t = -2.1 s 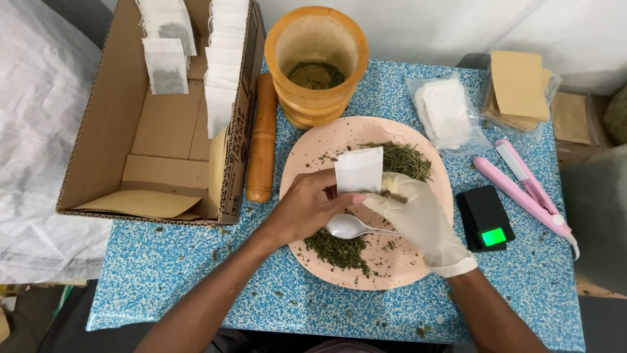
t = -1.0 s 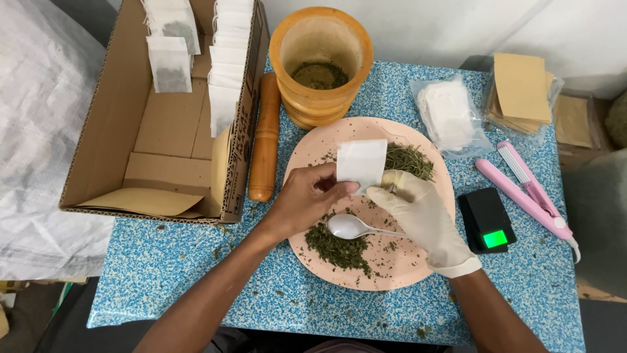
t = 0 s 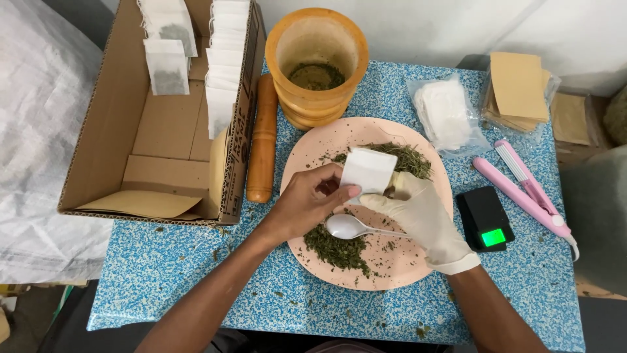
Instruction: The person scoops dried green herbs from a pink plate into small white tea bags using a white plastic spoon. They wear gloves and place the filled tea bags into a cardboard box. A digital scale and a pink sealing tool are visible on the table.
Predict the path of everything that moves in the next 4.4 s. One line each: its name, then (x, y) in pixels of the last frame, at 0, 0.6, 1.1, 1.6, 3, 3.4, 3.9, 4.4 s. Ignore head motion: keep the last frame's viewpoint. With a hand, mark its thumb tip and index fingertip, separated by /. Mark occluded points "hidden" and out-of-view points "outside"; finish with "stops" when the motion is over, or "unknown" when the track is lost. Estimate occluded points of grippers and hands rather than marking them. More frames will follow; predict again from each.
filled white tea bag: (366, 175) (378, 190) (381, 215) (355, 186) (371, 199) (465, 202) (496, 201) (488, 199)
left hand: (358, 192)/(355, 193) (356, 201)/(362, 193) (370, 229)/(380, 204) (348, 186)/(346, 189) (357, 193)/(366, 192) (352, 188)/(361, 186) stops
right hand: (356, 197)/(367, 184) (391, 168)/(394, 163) (393, 203)/(395, 196) (521, 225)/(518, 206) (389, 189)/(390, 182) (487, 200)/(485, 197) (519, 193)/(526, 200) (522, 195)/(549, 190)

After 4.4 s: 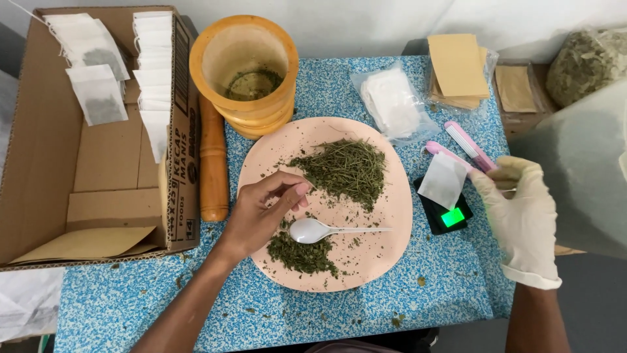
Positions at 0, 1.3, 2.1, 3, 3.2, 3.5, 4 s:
filled white tea bag: (444, 180) (457, 162) (317, 200) (141, 111) (158, 127) (165, 125) (173, 127)
left hand: (303, 191)/(312, 188) (305, 191)/(313, 190) (312, 201)/(310, 202) (126, 125)/(118, 127) (152, 148)/(136, 139) (158, 156)/(149, 151) (163, 159)/(160, 153)
right hand: (473, 173)/(497, 164) (482, 161)/(494, 137) (323, 206)/(324, 157) (137, 95)/(145, 87) (152, 105)/(161, 99) (162, 107)/(176, 101) (169, 109)/(181, 98)

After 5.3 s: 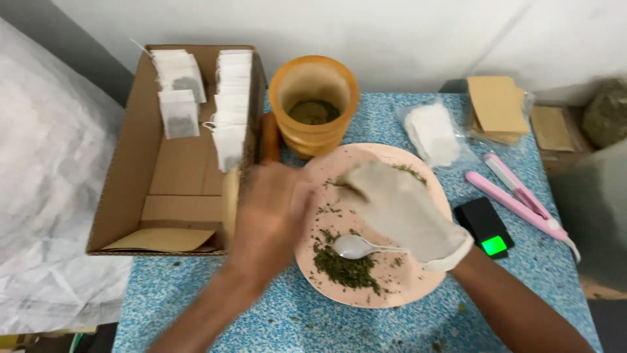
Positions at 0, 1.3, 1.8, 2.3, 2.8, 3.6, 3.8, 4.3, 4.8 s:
white drawstring tea bag: hidden hidden hidden hidden (474, 170) (362, 199) (363, 203) (360, 196) (356, 200)
left hand: (309, 200)/(311, 185) (436, 152)/(435, 153) (435, 153)/(440, 152) (450, 164)/(452, 148) (468, 192)/(453, 167) (366, 208)/(375, 204) (369, 212)/(380, 205) (370, 215)/(377, 206) (368, 209)/(371, 199)
right hand: (334, 187)/(363, 205) (441, 154)/(468, 113) (444, 162)/(448, 149) (456, 171)/(468, 144) (500, 159)/(501, 151) (369, 221)/(378, 205) (366, 222)/(376, 211) (371, 217)/(371, 205) (383, 217)/(380, 215)

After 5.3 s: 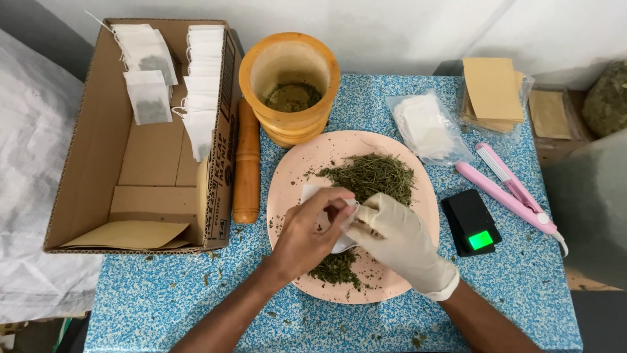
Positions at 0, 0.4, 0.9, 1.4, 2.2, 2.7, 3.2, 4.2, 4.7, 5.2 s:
white drawstring tea bag: (323, 204) (338, 200) (350, 207) (351, 213) (348, 208) (353, 201) (342, 228) (347, 209) stops
left hand: (346, 215)/(353, 197) (339, 191)/(335, 180) (347, 203)/(344, 203) (349, 208)/(349, 207) (347, 206)/(348, 205) (343, 207)/(344, 184) (348, 213)/(351, 186) (363, 229)/(364, 188) (356, 224)/(359, 185) (356, 225)/(355, 183)
right hand: (350, 225)/(355, 213) (357, 210)/(360, 195) (356, 216)/(363, 205) (363, 215)/(361, 216) (353, 224)/(353, 220) (362, 212)/(367, 210) (352, 220)/(352, 220) (354, 213)/(358, 215) (361, 213)/(354, 206) (365, 207)/(357, 204)

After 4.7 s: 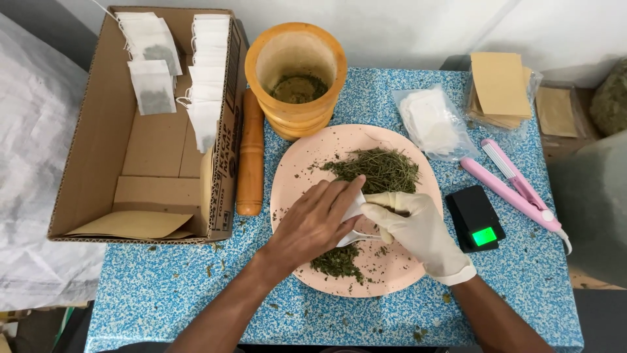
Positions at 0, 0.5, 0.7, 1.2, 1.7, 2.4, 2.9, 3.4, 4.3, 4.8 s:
white drawstring tea bag: (352, 206) (352, 205) (343, 195) (334, 183) (316, 186) (320, 187) (325, 190) (325, 192) (338, 207) (334, 204)
white plastic spoon: (359, 235) (359, 235) (359, 235) (362, 217) (364, 226) (378, 202) (365, 228) (392, 211) (385, 197) (367, 213)
left hand: (361, 219)/(365, 180) (361, 219)/(360, 177) (359, 211)/(353, 165) (351, 197)/(345, 155) (329, 200)/(322, 161) (328, 201)/(328, 167) (334, 206)/(336, 171) (336, 211)/(334, 170) (346, 226)/(346, 185) (347, 224)/(345, 177)
right hand: (366, 208)/(359, 201) (370, 202)/(362, 199) (370, 220)/(374, 211) (369, 224)/(369, 218) (390, 232)/(376, 236) (397, 202)/(384, 196) (379, 214)/(365, 216) (413, 196)/(402, 193) (389, 199)/(380, 188) (375, 226)/(373, 208)

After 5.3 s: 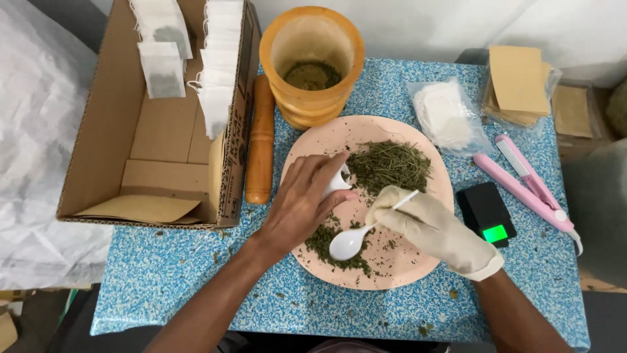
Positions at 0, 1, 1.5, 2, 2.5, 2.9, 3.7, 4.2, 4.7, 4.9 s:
white drawstring tea bag: (337, 181) (341, 181) (342, 182) (343, 183) (346, 189) (350, 193) (351, 187) (346, 179) stops
white plastic spoon: (369, 227) (375, 230) (403, 211) (386, 212) (422, 186) (413, 177) (394, 195) (402, 189) (377, 207) (379, 206)
left hand: (353, 197)/(348, 155) (356, 198)/(347, 158) (356, 198)/(349, 160) (357, 201)/(352, 162) (360, 213)/(355, 163) (359, 218)/(359, 169) (360, 209)/(357, 161) (353, 194)/(352, 157) stops
right hand: (381, 202)/(369, 219) (385, 210)/(375, 224) (413, 182)/(399, 193) (397, 186)/(385, 205) (445, 162)/(429, 176) (440, 160)/(422, 170) (404, 203)/(392, 192) (418, 172)/(401, 180) (390, 187)/(377, 202) (394, 183)/(381, 199)

